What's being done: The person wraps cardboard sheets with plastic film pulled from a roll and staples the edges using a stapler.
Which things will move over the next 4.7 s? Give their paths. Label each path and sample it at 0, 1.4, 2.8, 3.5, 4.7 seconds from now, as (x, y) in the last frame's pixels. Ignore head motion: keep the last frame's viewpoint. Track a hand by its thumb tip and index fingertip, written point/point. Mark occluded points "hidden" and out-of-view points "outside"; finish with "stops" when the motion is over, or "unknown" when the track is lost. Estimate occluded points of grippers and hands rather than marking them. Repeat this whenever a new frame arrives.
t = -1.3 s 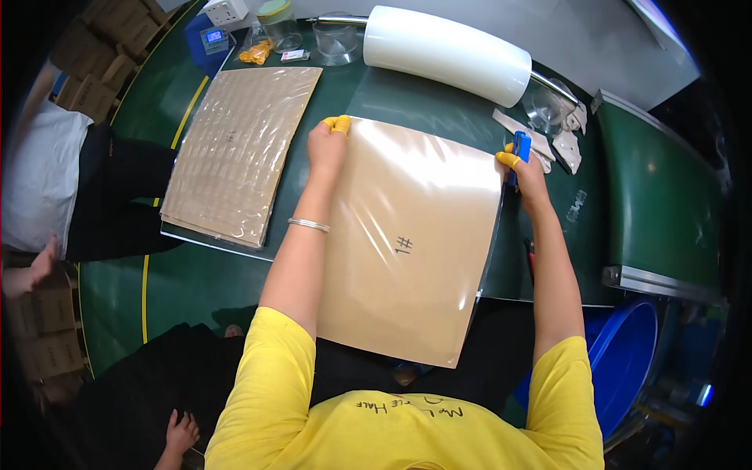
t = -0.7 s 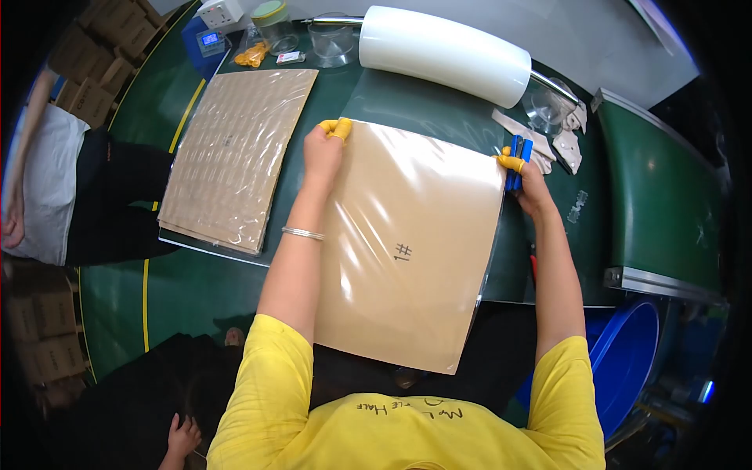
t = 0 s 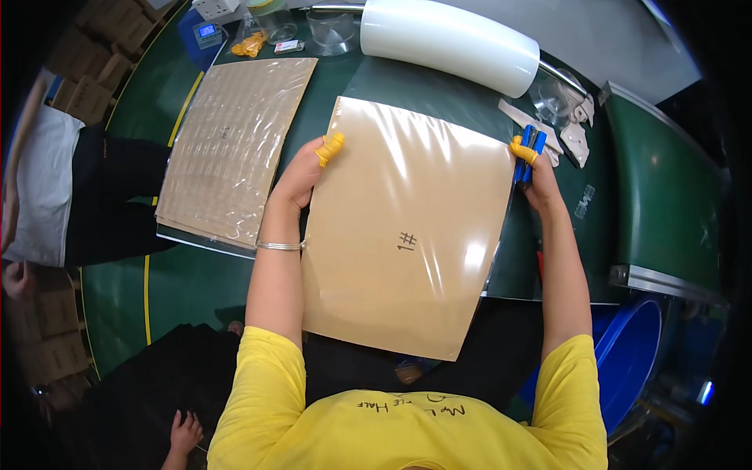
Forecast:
blue stapler: (529, 154) (542, 141) (531, 149) stops
left hand: (337, 138)/(350, 138) (350, 152)/(360, 150) (336, 134)/(341, 138) (300, 225)/(310, 217) (359, 334)/(366, 326)
right hand: (519, 145)/(513, 141) (526, 139)/(522, 123) (511, 151)/(514, 142) (516, 146)/(510, 137) (520, 152)/(515, 146)

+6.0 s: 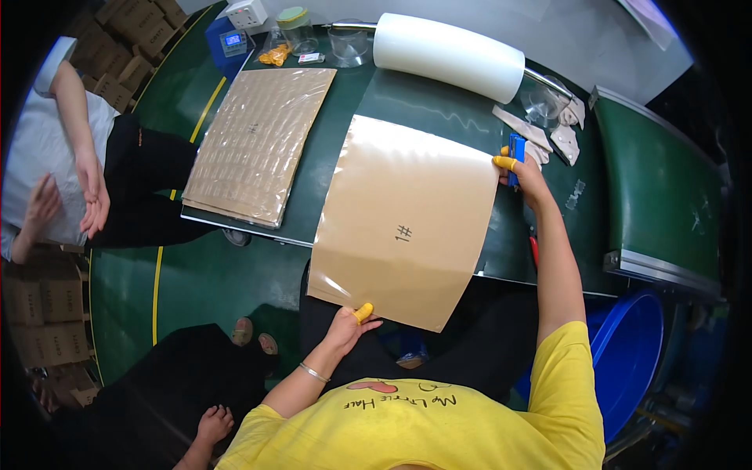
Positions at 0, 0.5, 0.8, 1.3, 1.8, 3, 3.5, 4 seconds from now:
blue stapler: (516, 157) (528, 161) (528, 178) (516, 173) (512, 172) (508, 164) (518, 157) (515, 153)
right hand: (498, 159)/(501, 155) (516, 158)/(515, 154) (522, 175)/(522, 179) (508, 157)/(511, 176) (511, 160)/(520, 174) (518, 169)/(521, 164) (512, 169)/(511, 169) (497, 158)/(501, 154)

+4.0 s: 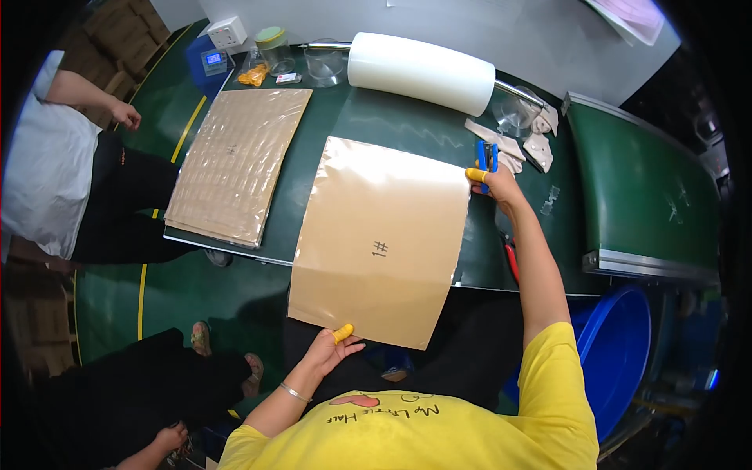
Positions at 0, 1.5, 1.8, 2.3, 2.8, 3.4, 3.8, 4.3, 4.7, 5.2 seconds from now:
blue stapler: (486, 164) (486, 163) (491, 174) (491, 178) (484, 177) (482, 177) (479, 180) (493, 191) (483, 174) (487, 165)
left hand: (347, 324)/(357, 322) (330, 131)/(331, 134) (330, 131)/(332, 133) (330, 132)/(331, 133) (330, 132)/(332, 133) (330, 131)/(332, 134) (331, 133)/(331, 136) (332, 133)/(329, 137) (318, 137)/(324, 138) (329, 148)/(327, 148)
right hand: (469, 170)/(473, 166) (472, 169)/(474, 169) (490, 171)/(492, 180) (486, 179)/(487, 180) (481, 174)/(480, 179) (476, 170)/(474, 180) (471, 174)/(473, 182) (483, 181)/(487, 197) (467, 181)/(472, 176) (476, 152)/(478, 158)

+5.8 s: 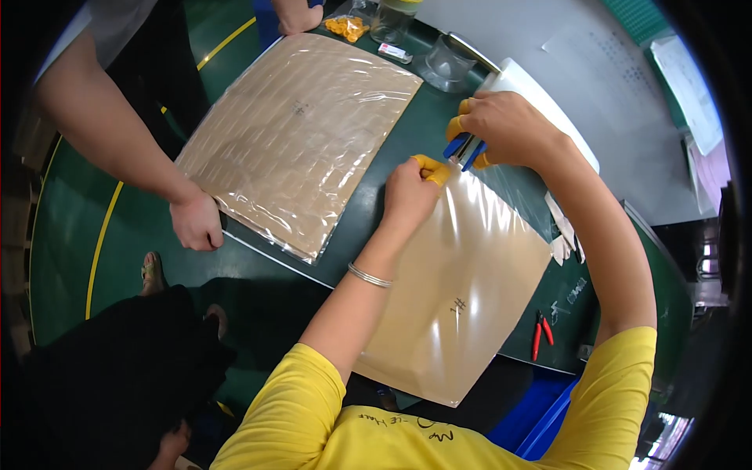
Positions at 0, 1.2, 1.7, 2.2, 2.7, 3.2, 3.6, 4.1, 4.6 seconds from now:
blue stapler: (466, 148) (441, 157) (442, 157) (444, 157) (442, 157) (440, 157) (445, 138) stops
right hand: (484, 156)/(463, 134) (455, 147)/(440, 140) unknown

